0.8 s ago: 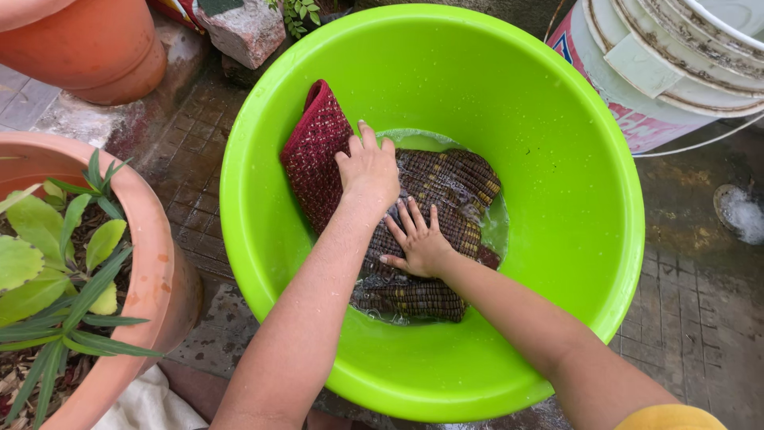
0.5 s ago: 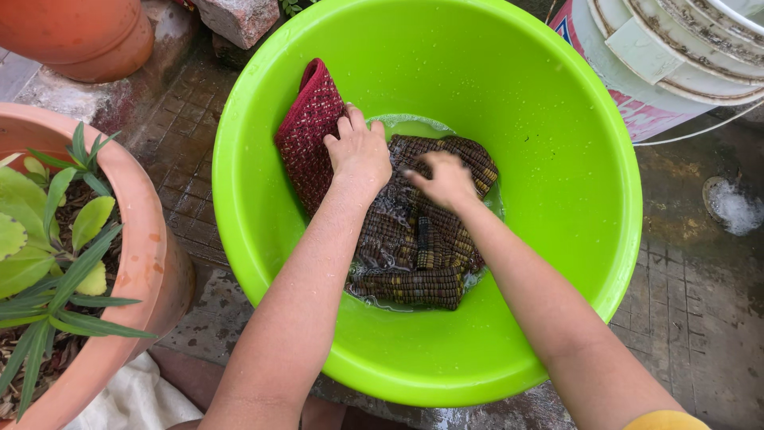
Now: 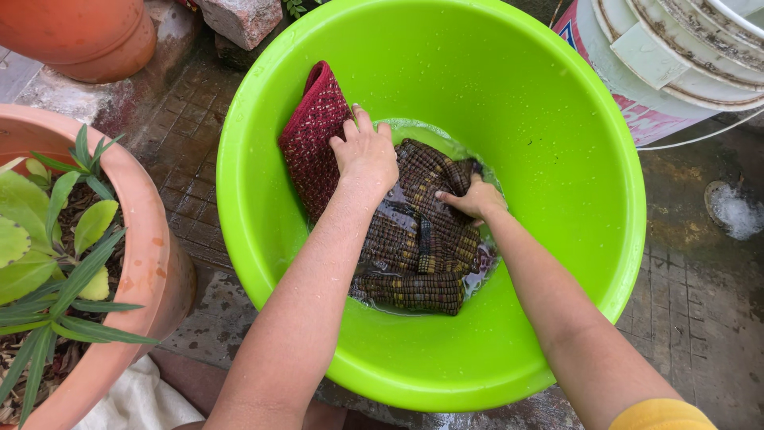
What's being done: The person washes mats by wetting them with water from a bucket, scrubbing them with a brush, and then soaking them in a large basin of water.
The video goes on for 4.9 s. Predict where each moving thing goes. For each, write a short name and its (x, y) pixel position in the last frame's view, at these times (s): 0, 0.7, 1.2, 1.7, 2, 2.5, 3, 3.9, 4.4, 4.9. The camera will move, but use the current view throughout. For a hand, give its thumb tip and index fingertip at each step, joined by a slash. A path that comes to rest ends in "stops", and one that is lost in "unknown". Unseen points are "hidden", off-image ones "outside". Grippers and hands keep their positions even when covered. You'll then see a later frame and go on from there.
brown striped woven mat: (420, 233) (418, 236) (461, 168) (510, 95) (442, 186) (441, 187) (435, 192) (413, 221) (407, 225) (415, 249)
maroon speckled mat: (314, 141) (315, 143) (315, 144) (372, 202) (366, 209) (364, 213) (356, 204) (349, 169) (350, 169) (357, 177)
left hand: (385, 162)/(376, 128) (394, 162)/(376, 128) (420, 115)/(381, 86) (391, 132)/(367, 99) (392, 142)/(376, 109) (349, 118)/(320, 62) (335, 132)/(293, 91) (338, 127)/(304, 98) (322, 125)/(305, 96) (340, 131)/(304, 76)
right hand: (437, 197)/(476, 179) (442, 212)/(471, 173) (524, 107)/(535, 80) (628, 33)/outside (454, 216)/(457, 177) (452, 282)/(445, 210) (454, 275)/(442, 205) (433, 226)/(436, 199) (478, 214)/(475, 209) (451, 285)/(466, 271)

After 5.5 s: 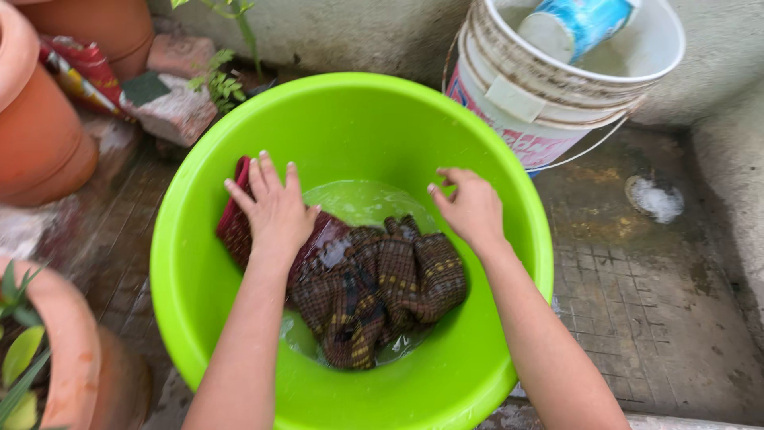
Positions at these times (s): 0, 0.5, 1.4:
maroon speckled mat: (281, 233) (290, 250) (257, 232)
blue plastic curd tub: (575, 25) (575, 25) (551, 51)
left hand: (317, 211)/(287, 163) (313, 224)/(286, 170) (384, 273)/(365, 230)
right hand: (435, 189)/(443, 173) (565, 80)/(571, 1) (566, 57)/(578, 79)

